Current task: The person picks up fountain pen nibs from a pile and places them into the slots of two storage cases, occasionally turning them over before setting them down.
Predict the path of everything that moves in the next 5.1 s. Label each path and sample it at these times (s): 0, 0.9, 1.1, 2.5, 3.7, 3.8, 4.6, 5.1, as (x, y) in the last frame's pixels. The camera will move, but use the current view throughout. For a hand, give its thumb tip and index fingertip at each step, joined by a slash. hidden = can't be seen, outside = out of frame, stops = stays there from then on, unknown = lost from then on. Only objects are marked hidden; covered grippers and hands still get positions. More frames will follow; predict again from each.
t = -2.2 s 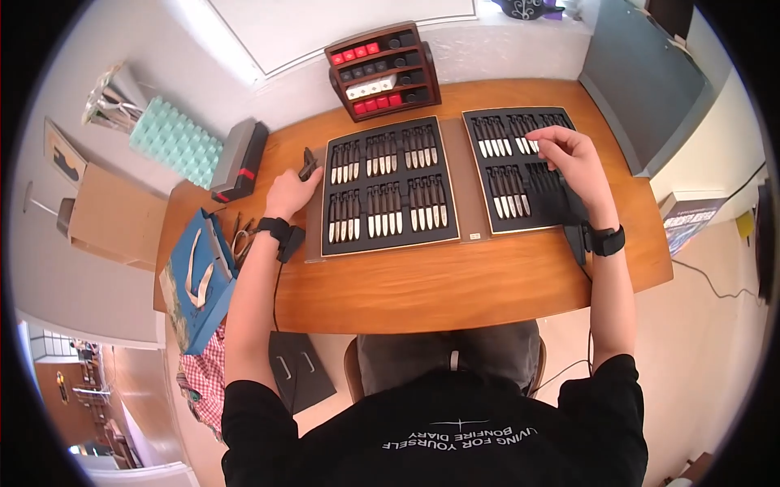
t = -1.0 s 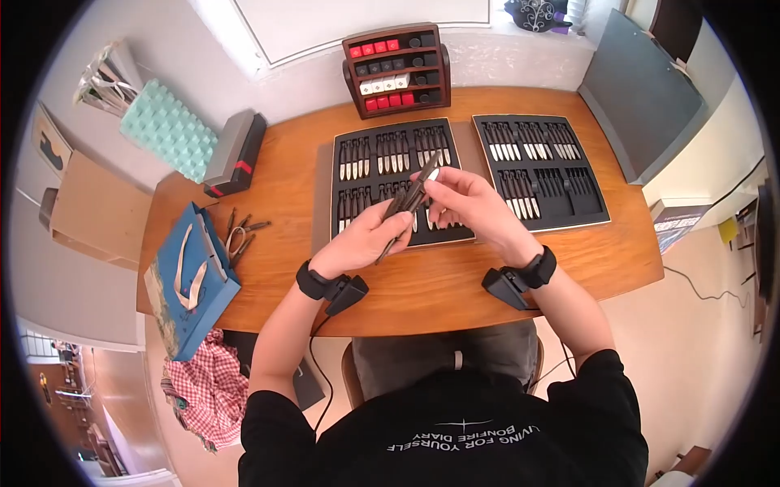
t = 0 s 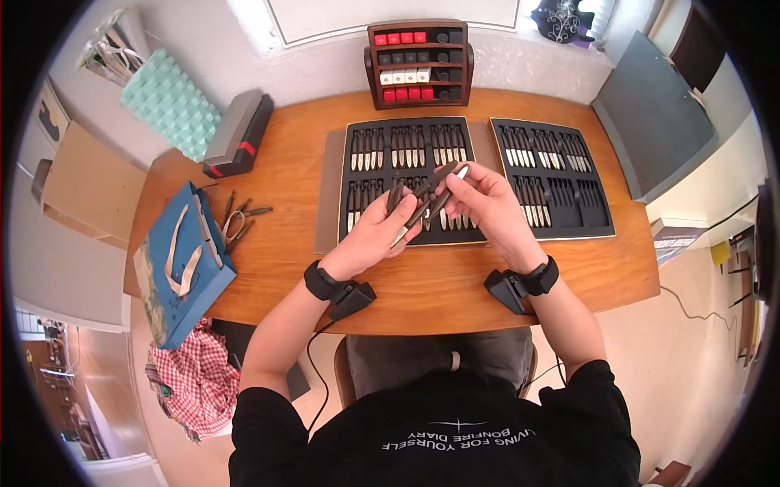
bunch of dark pen nibs: (408, 205) (400, 198) (401, 198) (415, 232) (417, 231) (418, 230) (416, 231) (406, 214)
dark pen nib with silver tip: (446, 194) (557, 207) (556, 209) hidden (549, 207) stops
dark pen nib with silver tip: hidden (422, 168) (422, 168) (461, 189) (558, 208) stops
dark pen nib with silver tip: hidden hidden hidden (424, 245) (425, 246) (426, 246) (430, 244) (491, 204)
left hand: (410, 195)/(420, 204) (404, 190)/(405, 210) (404, 191)/(406, 210) (428, 221)/(429, 240) (429, 223)/(424, 244) (431, 226)/(425, 244) (429, 224)/(429, 242) (422, 215)/(422, 237)
right hand: (453, 178)/(444, 179) (559, 198)/(564, 194) (555, 198)/(560, 194) (495, 185)/(486, 182) (567, 217)/(562, 200) (565, 219)/(558, 192) (472, 232)/(465, 219) (517, 176)/(508, 173)

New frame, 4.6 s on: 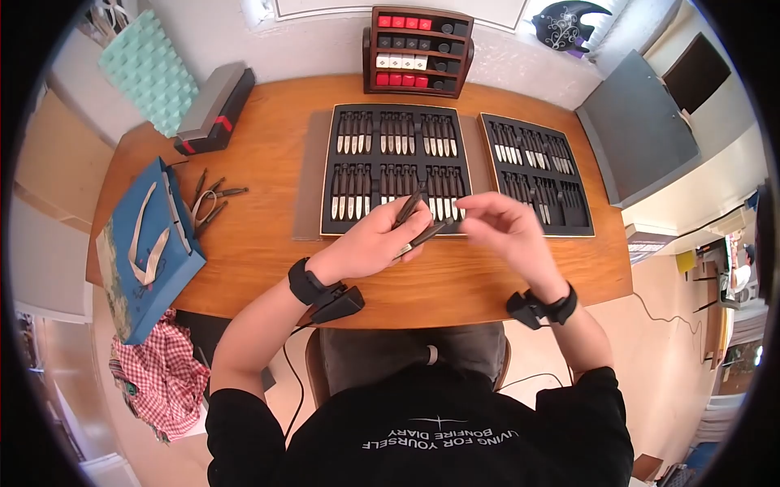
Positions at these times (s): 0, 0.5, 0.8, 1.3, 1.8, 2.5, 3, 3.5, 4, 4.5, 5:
bunch of dark pen nibs: (412, 219) (403, 201) (404, 200) (406, 199) (401, 201) (399, 199) (402, 200) (405, 201) (405, 203) (353, 180) (248, 182)
dark pen nib with silver tip: (427, 234) (490, 197) (562, 196) (548, 204) hidden hidden hidden hidden hidden hidden hidden
dark pen nib with silver tip: hidden hidden hidden hidden hidden (410, 226) (498, 187) (557, 203) (553, 204) hidden hidden
left hand: (427, 213)/(424, 231) (420, 203)/(418, 226) (422, 205)/(418, 228) (423, 206)/(419, 229) (418, 195)/(420, 228) (414, 190)/(419, 230) (420, 201)/(420, 232) (424, 204)/(423, 236) (423, 205)/(419, 237) (372, 184)/(369, 211) (231, 189)/(237, 175)
right hand: (470, 223)/(462, 210) (518, 171)/(509, 168) (567, 173)/(563, 175) (551, 196)/(551, 195) (522, 209)/(515, 201) (429, 214)/(429, 206) (521, 171)/(513, 158) (561, 184)/(557, 182) (556, 198)/(555, 190) (561, 206)/(556, 182) (568, 194)/(561, 187)

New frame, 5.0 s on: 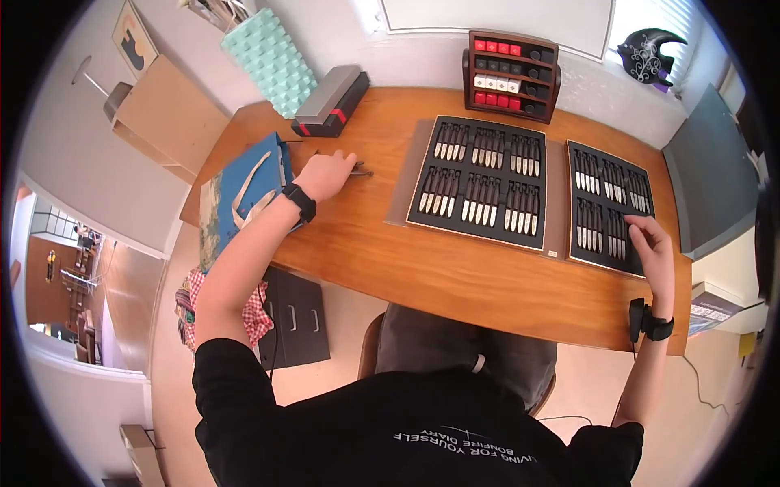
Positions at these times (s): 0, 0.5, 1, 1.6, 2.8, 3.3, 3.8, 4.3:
bunch of dark pen nibs: (353, 168) (334, 180) (326, 185) (385, 193) (474, 203) (479, 209) (479, 203) (480, 198)
dark pen nib with silver tip: hidden hidden hidden (405, 219) (629, 238) (622, 241) hidden hidden
dark pen nib with silver tip: hidden hidden hidden hidden (477, 223) (472, 223) (479, 221) (512, 242)
left hand: (337, 171)/(344, 160) (327, 186)/(326, 177) (324, 195)/(322, 189) (401, 181)/(399, 183) (491, 195)/(495, 208) (493, 201)/(499, 217) stops
right hand: (634, 228)/(629, 221) (636, 235)/(629, 231) (637, 245)/(629, 242) (589, 272)/(580, 266) (630, 236)/(633, 226) (617, 238)/(619, 224) (492, 237)/(509, 224) (512, 254)/(513, 250)

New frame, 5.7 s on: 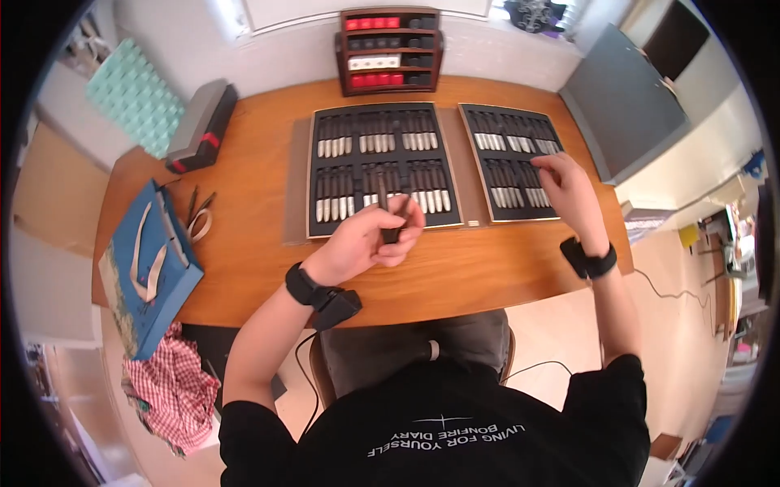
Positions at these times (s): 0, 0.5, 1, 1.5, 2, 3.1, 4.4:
dark pen nib with silver tip: hidden (422, 205) (438, 221) (454, 232) (566, 178) hidden (587, 196)
dark pen nib with silver tip: hidden hidden (407, 211) (407, 207) (406, 208) (413, 208) (434, 259)
left hand: (398, 217)/(415, 225) (404, 209)/(418, 236) (422, 219)/(419, 253) (421, 222)/(415, 252) (421, 220)/(417, 252) (426, 224)/(418, 253) (449, 282)/(440, 308)
right hand: (544, 174)/(537, 166) (432, 203)/(437, 202) (451, 217)/(447, 212) (446, 240)/(446, 229) (566, 166)/(564, 168) (549, 200)/(543, 194) (466, 272)/(449, 250)

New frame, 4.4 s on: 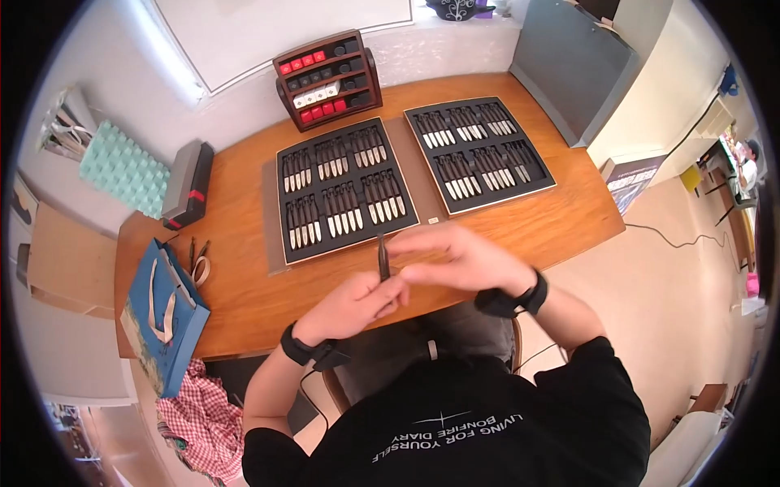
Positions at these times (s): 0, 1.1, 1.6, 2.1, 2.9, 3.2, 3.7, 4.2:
dark pen nib with silver tip: (384, 262) (472, 211) (503, 207) (539, 151) (524, 162) hidden hidden hidden
dark pen nib with silver tip: hidden hidden hidden (295, 222) (302, 225) (319, 234) (329, 226) (483, 166)
dark pen nib with silver tip: hidden hidden hidden (291, 222) (299, 226) (312, 234) (320, 235) (309, 228)
left hand: (400, 280)/(401, 306) (203, 237)/(201, 232) (222, 195)/(231, 209) (286, 194)/(295, 215) (298, 205)/(309, 219) (304, 211)/(318, 209) (315, 215)/(327, 210) (309, 209)/(326, 207)
right hand: (410, 268)/(391, 251) (476, 198)/(486, 212) (511, 193)/(501, 187) (543, 138)/(535, 136) (531, 163)/(521, 149) (525, 164)/(518, 149) (342, 228)/(351, 220) (485, 161)/(484, 157)

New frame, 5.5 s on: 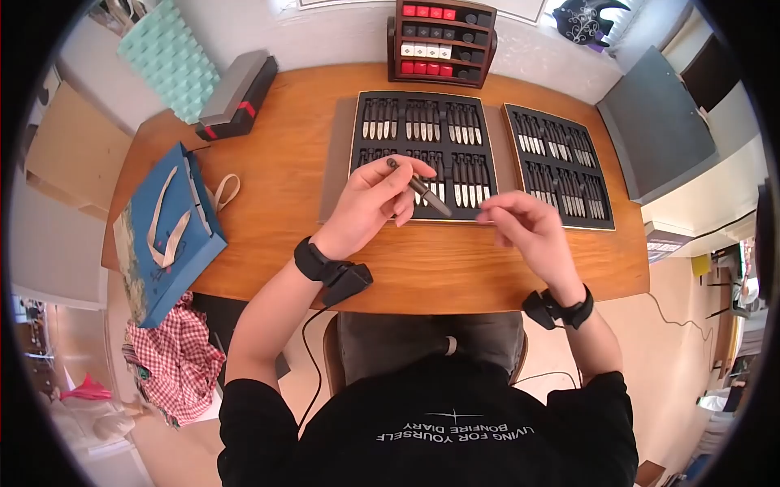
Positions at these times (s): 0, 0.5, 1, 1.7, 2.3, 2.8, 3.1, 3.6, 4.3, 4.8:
dark pen nib with silver tip: (419, 187) (435, 210) (596, 180) (602, 199) hidden hidden hidden hidden hidden hidden
left hand: (404, 165)/(425, 173) (424, 181)/(417, 196) (427, 187)/(425, 201) (425, 187)/(422, 199) (430, 203)/(436, 192) (446, 239)/(427, 174) (442, 165)/(412, 120) (449, 176)/(409, 119) (416, 141)/(390, 114) (387, 195)/(361, 157)
right hand: (500, 208)/(490, 204) (442, 225)/(442, 223) (593, 173)/(592, 170) (603, 203)/(600, 182) (584, 218)/(595, 192) (580, 222)/(589, 190) (579, 222)/(589, 191) (586, 221)/(594, 190) (534, 126)/(518, 119) (534, 131)/(523, 128)

